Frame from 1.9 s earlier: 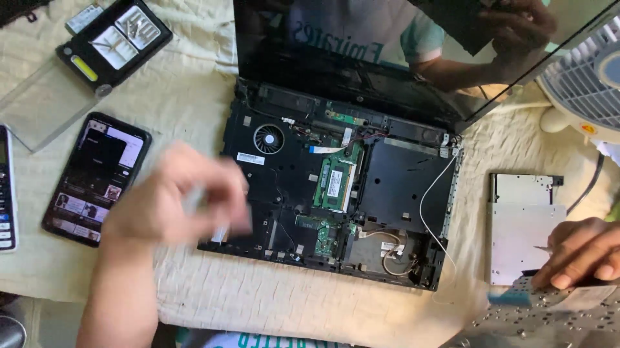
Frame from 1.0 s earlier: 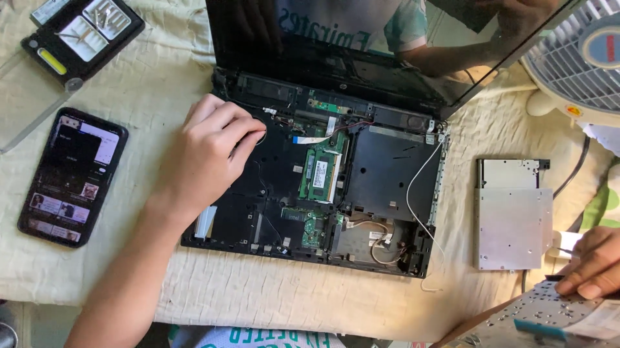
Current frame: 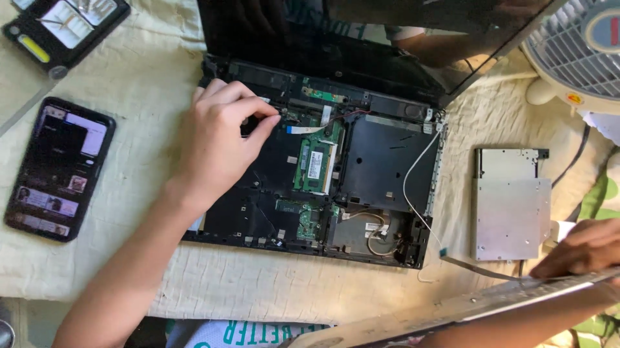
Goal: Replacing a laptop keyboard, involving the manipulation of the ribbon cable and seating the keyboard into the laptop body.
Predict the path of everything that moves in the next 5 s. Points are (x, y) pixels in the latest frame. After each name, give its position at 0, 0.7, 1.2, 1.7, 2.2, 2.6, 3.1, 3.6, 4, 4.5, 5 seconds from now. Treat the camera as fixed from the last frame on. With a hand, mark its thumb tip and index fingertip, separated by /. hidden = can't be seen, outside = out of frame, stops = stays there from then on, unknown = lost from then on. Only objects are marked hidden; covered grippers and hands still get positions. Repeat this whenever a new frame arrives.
black laptop keyboard: (465, 311) (438, 287) (442, 147) (406, 141) (385, 133) (393, 140) (387, 136) stops
white precision screwdriver: hidden hidden hidden hidden hidden hidden (479, 150) (397, 130) (388, 120) (374, 131) (286, 147)
left hand: (277, 118)/(272, 115) (251, 109)/(245, 120) (193, 90)/(191, 94) (237, 139)/(238, 134) (246, 153)/(249, 132) (242, 140)/(230, 123) (226, 125)/(210, 113) (231, 126)/(216, 111) (228, 122)/(213, 109) (227, 122)/(212, 106) (232, 126)/(217, 123)
right hand: (592, 273)/(552, 249) (575, 246)/(548, 251) (584, 180)/(596, 198) (533, 135)/(528, 156) (496, 136)/(497, 128) (513, 146)/(520, 119) (473, 63)/(459, 94) (375, 143)/(374, 127) (367, 132)/(372, 119) (357, 139)/(362, 130) (280, 157)/(290, 155)

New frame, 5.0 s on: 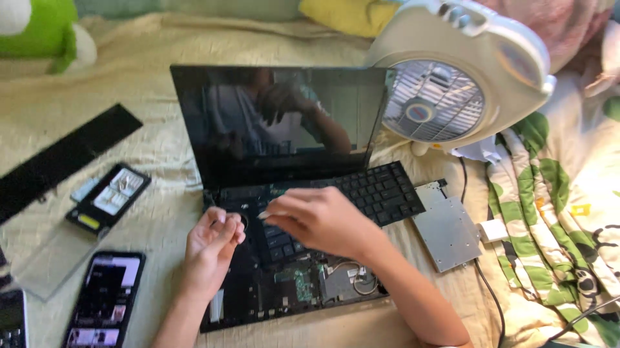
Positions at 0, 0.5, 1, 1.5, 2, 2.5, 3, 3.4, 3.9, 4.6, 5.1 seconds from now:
white precision screwdriver: (269, 214) (257, 214) (245, 215) (246, 215) (246, 214) (258, 214) (268, 206) (260, 205) (265, 208) (257, 215) (252, 223)
tiny screw: hidden hidden hidden hidden hidden hidden (215, 217) (211, 214) (223, 222) (233, 227) (233, 233)
left hand: (234, 225)/(223, 226) (213, 221)/(207, 222) (203, 221)/(194, 224) (200, 221)/(192, 223) (201, 221)/(190, 225) (213, 218)/(200, 228) (214, 215)/(199, 233) (208, 211)/(196, 228) (223, 219)/(206, 232) (238, 223)/(221, 241) (243, 227)/(222, 240)
right hand: (268, 219)/(273, 217) (256, 224)/(252, 218) (257, 219)/(251, 216) (253, 223)/(253, 215) (253, 223)/(256, 217) (256, 222)/(261, 215) (268, 198)/(262, 210) (259, 207)/(252, 207) (266, 194)/(261, 215) (250, 200)/(257, 220) (246, 204)/(251, 226)

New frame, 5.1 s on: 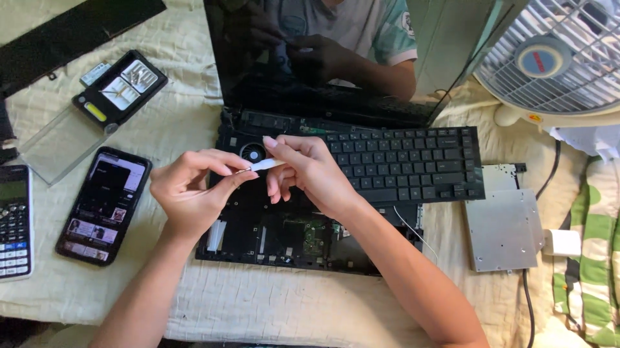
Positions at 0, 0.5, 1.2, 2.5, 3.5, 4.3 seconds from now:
white precision screwdriver: (269, 163) (265, 164) (261, 170) (260, 172) (422, 111) (393, 104)
tiny screw: (243, 171) (237, 170) (231, 177) (232, 179) (390, 122) (349, 113)
left hand: (256, 166)/(228, 176) (255, 168)/(225, 173) (257, 173)/(231, 175) (256, 174)/(235, 170) (296, 205)/(290, 157) (298, 220)/(305, 174)
right hand: (266, 139)/(267, 167) (263, 143)/(263, 173) (259, 146)/(252, 177) (257, 147)/(251, 182) (432, 81)/(423, 104) (400, 79)/(396, 95)

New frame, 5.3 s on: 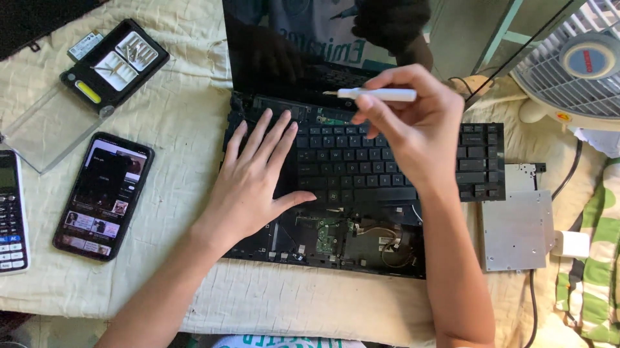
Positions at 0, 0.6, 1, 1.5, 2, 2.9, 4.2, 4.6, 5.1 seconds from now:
white precision screwdriver: (376, 95) (329, 102) (325, 103) (325, 104) (321, 105) (326, 106) (308, 141) stops
tiny screw: (325, 93) (300, 106) hidden hidden hidden hidden (264, 150) stops
left hand: (317, 197)/(295, 123) (326, 197)/(292, 124) (323, 192)/(292, 122) (321, 185)/(292, 122) (322, 184)/(292, 119) (260, 149)/(284, 112) (259, 160)/(271, 154) (269, 159)/(273, 154) (270, 158)/(272, 154)
right hand: (356, 99)/(366, 93) (318, 101)/(323, 99) (313, 102)/(318, 100) (310, 105)/(317, 101) (304, 105)/(313, 104) (302, 105)/(320, 107) (286, 141)/(300, 139) (286, 139)/(301, 139) (281, 142)/(297, 142)

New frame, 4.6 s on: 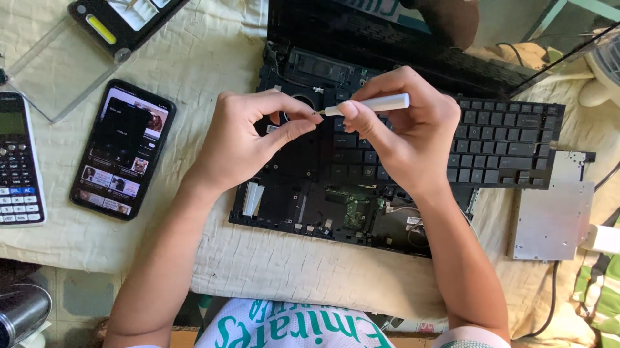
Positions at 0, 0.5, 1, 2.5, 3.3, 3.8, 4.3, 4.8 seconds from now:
white precision screwdriver: (368, 105) (364, 109) (358, 108) (273, 165) (272, 167) (269, 165) (260, 168) hidden
left hand: (316, 126)/(320, 120) (318, 124)/(318, 120) (313, 134)/(320, 98) (271, 175)/(280, 165) (267, 173)/(275, 168) (275, 178)/(269, 164) (273, 184)/(291, 156) (264, 176)/(280, 170)
right hand: (342, 104)/(358, 105) (336, 107)/(352, 108) (331, 113)/(353, 103) (257, 177)/(267, 166) (253, 178)/(266, 168) (245, 167)/(290, 172) (274, 162)/(273, 167) (253, 184)/(253, 165)

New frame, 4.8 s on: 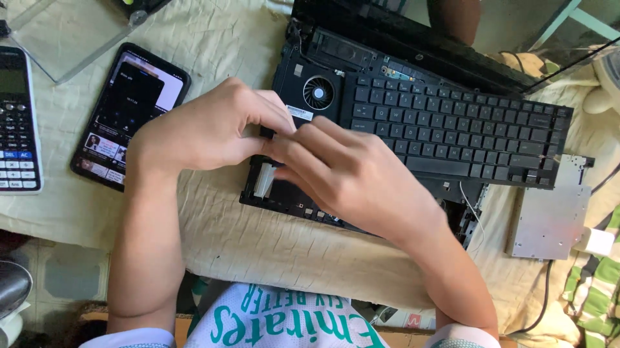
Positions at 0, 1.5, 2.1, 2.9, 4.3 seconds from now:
left hand: (282, 158)/(299, 152) (294, 169)/(304, 151) (293, 168)/(298, 153) (283, 153)/(291, 150) (297, 167)/(302, 143)
right hand: (278, 162)/(280, 142) (276, 148)/(305, 154) (277, 145)/(306, 160) (274, 138)/(306, 151) (265, 151)/(307, 147)

